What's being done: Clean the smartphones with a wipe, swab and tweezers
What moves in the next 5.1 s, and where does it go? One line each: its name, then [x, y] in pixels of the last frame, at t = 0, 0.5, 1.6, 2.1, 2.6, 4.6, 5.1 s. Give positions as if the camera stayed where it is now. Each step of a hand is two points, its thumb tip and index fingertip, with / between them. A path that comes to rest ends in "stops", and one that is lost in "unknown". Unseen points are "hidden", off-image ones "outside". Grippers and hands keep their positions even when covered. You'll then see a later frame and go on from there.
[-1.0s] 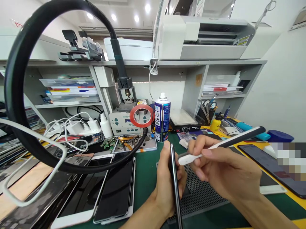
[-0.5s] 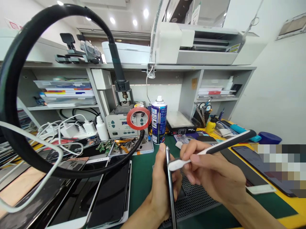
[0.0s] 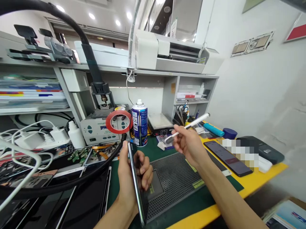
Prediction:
black and white toothbrush: [187, 127] [159, 146] [163, 147] [162, 151] stops
metal tweezers: hidden hidden hidden hidden hidden [187, 107] [180, 114]
right hand: [174, 125]/[173, 133] [152, 142]/[152, 147] [155, 146]/[152, 149] [152, 149]/[148, 155] [180, 131]/[180, 131] [183, 112]/[185, 113] [178, 110]/[181, 111]

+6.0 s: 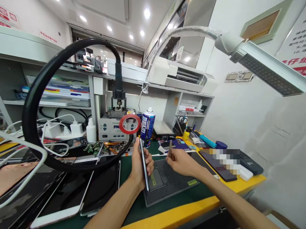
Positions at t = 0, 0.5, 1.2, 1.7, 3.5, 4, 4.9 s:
dark smartphone with shiny metal edge: [144, 164] [148, 169] [152, 171] [154, 175] hidden [154, 174] [158, 174]
metal tweezers: [170, 151] [172, 140] [182, 144] [179, 140] [173, 139] [174, 137] [171, 139]
left hand: [139, 138]/[148, 154] [142, 141]/[151, 157] [148, 141]/[154, 158] [155, 145]/[161, 163] unknown
right hand: [168, 157]/[171, 160] [161, 141]/[162, 142] [167, 150]/[164, 149] [168, 145]/[165, 149] [165, 146]/[163, 150] [168, 140]/[167, 146] [163, 139]/[164, 146]

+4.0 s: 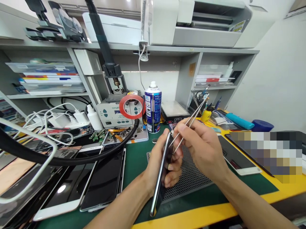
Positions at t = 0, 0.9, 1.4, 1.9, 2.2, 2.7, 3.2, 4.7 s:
metal tweezers: [190, 121] [185, 124] [184, 124] [184, 124] [184, 123] [184, 124] [185, 125] [181, 125]
left hand: [165, 130]/[177, 157] [159, 130]/[169, 157] [158, 131]/[169, 158] [158, 131]/[168, 158] stops
right hand: [180, 126]/[178, 135] [172, 125]/[174, 134] [170, 126]/[173, 135] [171, 125]/[173, 136] [171, 125]/[173, 136] [171, 125]/[172, 135] [171, 125]/[173, 135] [173, 122]/[172, 136]

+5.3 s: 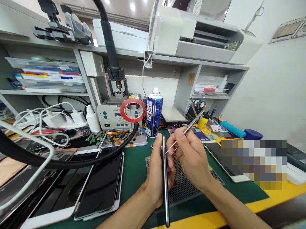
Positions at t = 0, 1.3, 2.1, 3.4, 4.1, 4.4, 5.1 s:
metal tweezers: [185, 132] [185, 132] [185, 132] [187, 130] [187, 130] [190, 129] [195, 129]
left hand: [160, 137]/[169, 166] [159, 137]/[167, 168] [160, 136]/[167, 167] [161, 137]/[167, 166] [162, 137]/[168, 165] [161, 137]/[172, 164] [167, 139]/[174, 167]
right hand: [177, 130]/[175, 144] [175, 131]/[172, 145] [174, 132]/[173, 143] [175, 131]/[175, 143] [175, 133]/[174, 143] [182, 127]/[179, 140] [183, 131]/[177, 142]

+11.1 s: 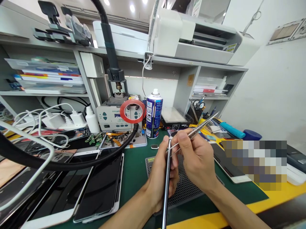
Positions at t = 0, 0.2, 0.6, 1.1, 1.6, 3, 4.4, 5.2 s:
dark smartphone with shiny metal edge: [167, 183] [167, 183] [166, 183] [166, 183] [165, 182] [166, 183] hidden [165, 172]
metal tweezers: [193, 133] [192, 133] [193, 133] [188, 133] [187, 133] [188, 133] [211, 137] [206, 139]
left hand: [165, 140]/[172, 167] [164, 140]/[172, 166] [164, 141]/[171, 166] [159, 140]/[168, 164] stops
right hand: [180, 134]/[176, 144] [178, 135]/[175, 146] [178, 135]/[175, 146] [174, 135]/[171, 143] [175, 134]/[171, 142] [174, 133]/[171, 142] [189, 137]/[183, 145] [184, 143]/[178, 152]

